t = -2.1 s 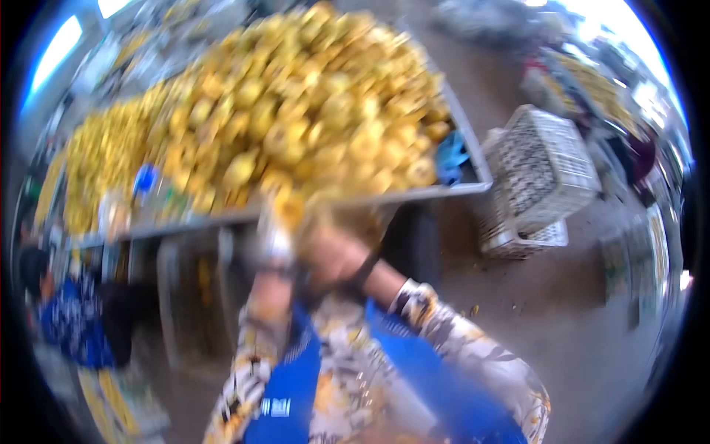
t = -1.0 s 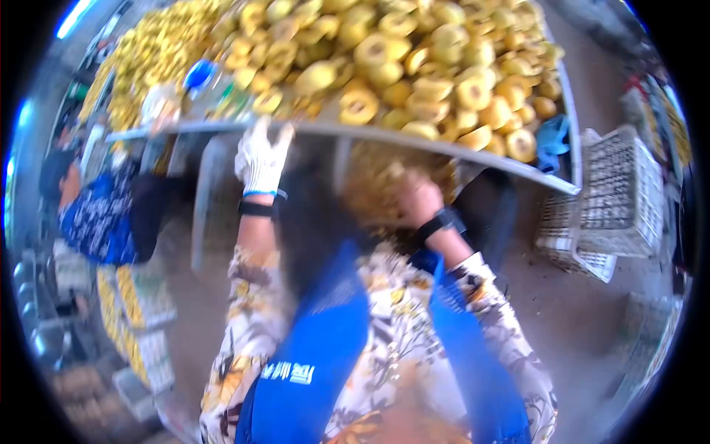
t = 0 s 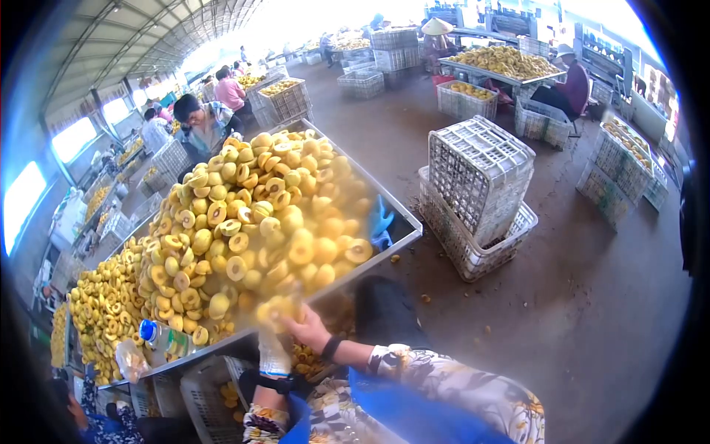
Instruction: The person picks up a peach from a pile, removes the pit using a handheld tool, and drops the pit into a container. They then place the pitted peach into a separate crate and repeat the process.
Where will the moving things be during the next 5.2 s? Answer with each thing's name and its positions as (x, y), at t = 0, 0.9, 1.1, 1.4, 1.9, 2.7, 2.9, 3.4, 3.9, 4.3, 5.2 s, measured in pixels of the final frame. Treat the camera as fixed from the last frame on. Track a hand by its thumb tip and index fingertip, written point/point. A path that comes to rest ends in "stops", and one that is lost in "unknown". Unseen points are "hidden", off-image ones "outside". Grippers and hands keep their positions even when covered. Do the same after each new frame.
wooden-handled pitting tool: (297, 311) (284, 333) (281, 337) (281, 346) (282, 350) (281, 355) (279, 356) (292, 351) (290, 351) (286, 346) (269, 337)
yellow peach half: (276, 312) (270, 332) (272, 332) (274, 338) (277, 341) (284, 338) (282, 338) (218, 384) hidden hidden (249, 432)
yellow peach half: (219, 305) (219, 305) (219, 305) (219, 305) (219, 305) (219, 305) (219, 305) (219, 305) (219, 305) (233, 311) (257, 341)
left hand: (264, 321)/(270, 304) (251, 334)/(253, 325) (252, 335)/(256, 325) (254, 331)/(264, 326) (258, 330)/(267, 327) (257, 330)/(270, 332) (256, 328)/(265, 331) (198, 367)/(198, 371) (214, 299)/(211, 296) (247, 316)/(236, 307) (240, 339)/(250, 332)
right hand: (281, 318)/(286, 305) (298, 345)/(300, 341) (296, 350)/(296, 345) (297, 359)/(298, 353) (292, 364)/(296, 356) (284, 371)/(286, 368) (282, 372)/(282, 369) (295, 361)/(298, 356) (295, 359)/(299, 352) (289, 355)/(292, 347) (274, 349)/(273, 334)

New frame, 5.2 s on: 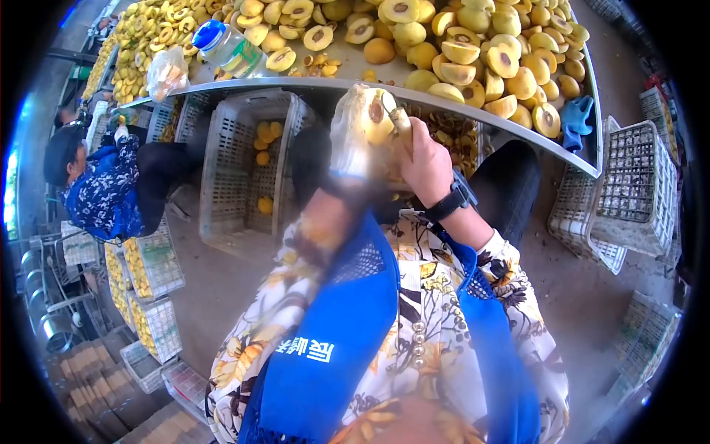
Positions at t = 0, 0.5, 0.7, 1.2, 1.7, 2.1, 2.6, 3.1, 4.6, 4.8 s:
wooden-handled pitting tool: (401, 122) (393, 133) (389, 141) (387, 150) (387, 146) (386, 148) (390, 138) (382, 113) (413, 82) (422, 95)
yellow peach half: (376, 114) (382, 119) (382, 124) (384, 124) (389, 124) (393, 123) (357, 116) (358, 125) (253, 187) (253, 187)
yellow peach half: (281, 60) (281, 60) (281, 60) (281, 60) (281, 60) (281, 60) (281, 60) (281, 60) (381, 103) (384, 106)
left hand: (359, 98)/(378, 97) (366, 103)/(382, 98) (375, 99)/(387, 105) (371, 102)/(375, 101) (382, 98)/(382, 103) (380, 96)/(383, 104) (326, 98)/(349, 105) (325, 96)/(346, 103) (384, 110)/(389, 83) (365, 98)/(379, 82)
right hand: (397, 143)/(409, 121) (397, 160)/(408, 151) (393, 165)/(405, 155) (382, 165)/(392, 161) (377, 171)/(381, 169) (375, 168)/(374, 164) (386, 157)/(380, 151) (365, 137)/(389, 117) (402, 90)/(389, 89) (394, 105)/(398, 95)

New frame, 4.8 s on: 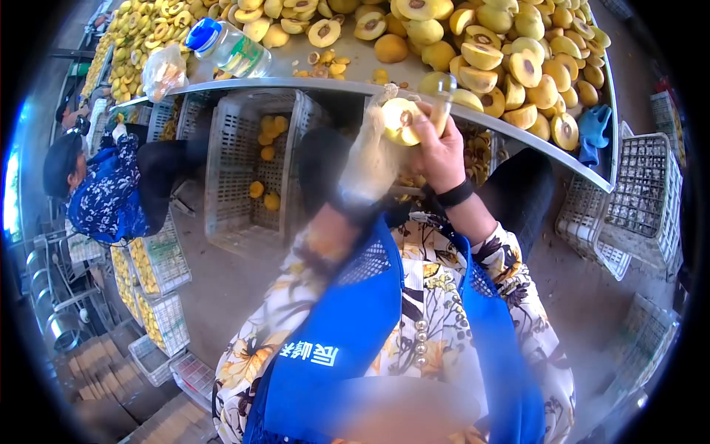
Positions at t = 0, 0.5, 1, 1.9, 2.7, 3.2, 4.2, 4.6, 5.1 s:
wooden-handled pitting tool: (442, 109) (403, 143) (463, 131) (413, 143) (410, 146) (408, 142) (420, 132) (423, 136) (418, 153)
yellow peach half: (401, 121) (400, 127) (388, 150) (393, 129) (404, 130) (405, 126) (421, 119) (424, 120) (419, 135)
left hand: (381, 114)/(395, 93) (375, 112)/(400, 106) (376, 113)/(403, 122) (357, 102)/(390, 103) (381, 103)/(400, 106) (393, 102)/(402, 109) (396, 100)/(407, 93) (404, 103)/(410, 95) (412, 107)/(422, 115)
right hand: (411, 120)/(415, 106) (403, 153)/(416, 147) (442, 146)/(453, 142) (412, 164)/(425, 155) (409, 170)/(421, 165) (404, 171)/(416, 163) (419, 157)/(430, 155) (421, 167)/(436, 154) (413, 181)/(426, 170)

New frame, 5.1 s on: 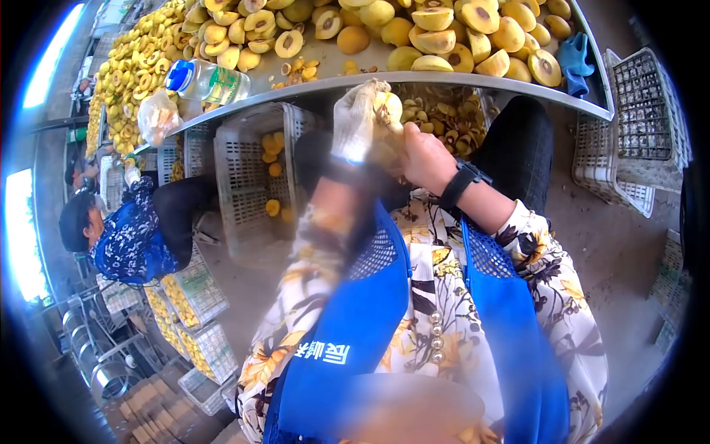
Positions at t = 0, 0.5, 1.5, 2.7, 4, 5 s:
wooden-handled pitting tool: (394, 125) (390, 135) (381, 145) (411, 128) (388, 108) (373, 114)
yellow peach half: (288, 43) (288, 43) (288, 43) (288, 43) (354, 102) (357, 102)
left hand: (373, 84)/(386, 89) (368, 89)/(375, 95) (373, 97)/(376, 101) (240, 145)/(238, 149) (324, 95)/(339, 86) (337, 101)/(333, 91)
right hand: (396, 153)/(406, 141) (382, 162)/(381, 154) (375, 168)/(376, 166) (404, 146)/(409, 145) (390, 127)/(397, 113) (383, 141)/(392, 129)

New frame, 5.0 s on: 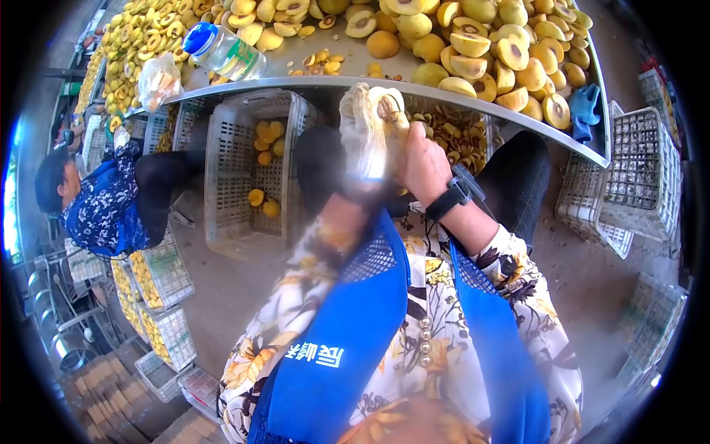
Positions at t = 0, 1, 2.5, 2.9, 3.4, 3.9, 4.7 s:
wooden-handled pitting tool: (399, 122) (382, 147) (456, 125) (439, 114) (408, 134) (419, 131) (405, 151)
yellow peach half: (387, 107) (382, 125) hidden hidden hidden hidden hidden
yellow peach half: (361, 23) (361, 23) (364, 8) (401, 132) (387, 134) (374, 135) (398, 134)
left hand: (374, 102)/(370, 91) (368, 96)/(379, 101) (387, 21)/(373, 10) (373, 111)/(392, 109) (388, 125)/(401, 131) (361, 121)/(373, 113) (394, 113)/(403, 111)
right hand: (404, 150)/(415, 141) (381, 176)/(381, 171) (436, 137)/(454, 117) (411, 131)/(418, 108) (397, 145)/(408, 137) (412, 146)/(421, 141) (409, 173)/(416, 162)

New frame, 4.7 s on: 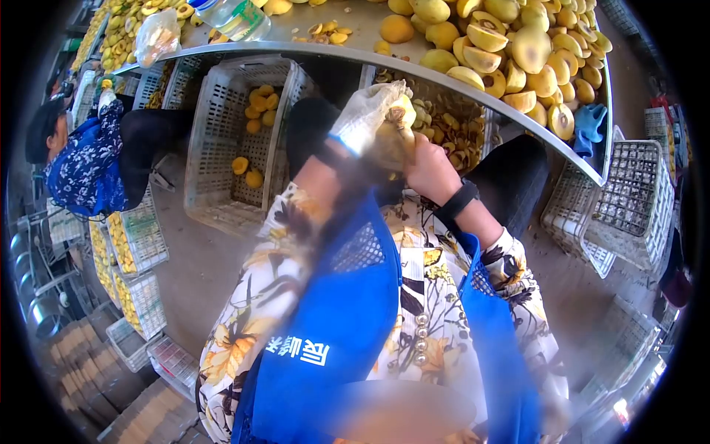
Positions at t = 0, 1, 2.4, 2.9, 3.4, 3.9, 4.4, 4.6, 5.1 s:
wooden-handled pitting tool: (404, 133) (408, 120) (419, 114) (408, 130) (396, 124) (417, 132) (488, 102) (449, 83) (448, 101)
yellow peach half: (401, 112) (325, 75) hidden hidden hidden hidden hidden hidden hidden
orange-yellow peach half: (397, 29) (397, 29) (414, 89) (408, 102) (386, 98) hidden hidden hidden hidden
yellow peach half: outside outside outside outside outside outside (443, 3) (427, 84) (408, 92)
left hand: (399, 90)/(409, 90) (310, 54)/(329, 63) (406, 58)/(423, 65) (406, 73)/(413, 81) (361, 63)/(392, 86) outside (465, 1)/outside (422, 55)/(431, 62) (380, 64)/(410, 72)
right hand: (405, 156)/(413, 146) (399, 149)/(397, 151) (417, 140)/(430, 135) (403, 147)/(413, 139) (395, 151)/(392, 152) (411, 149)/(423, 151) (460, 114)/(486, 91) (431, 105)/(455, 65) (435, 114)/(449, 107)

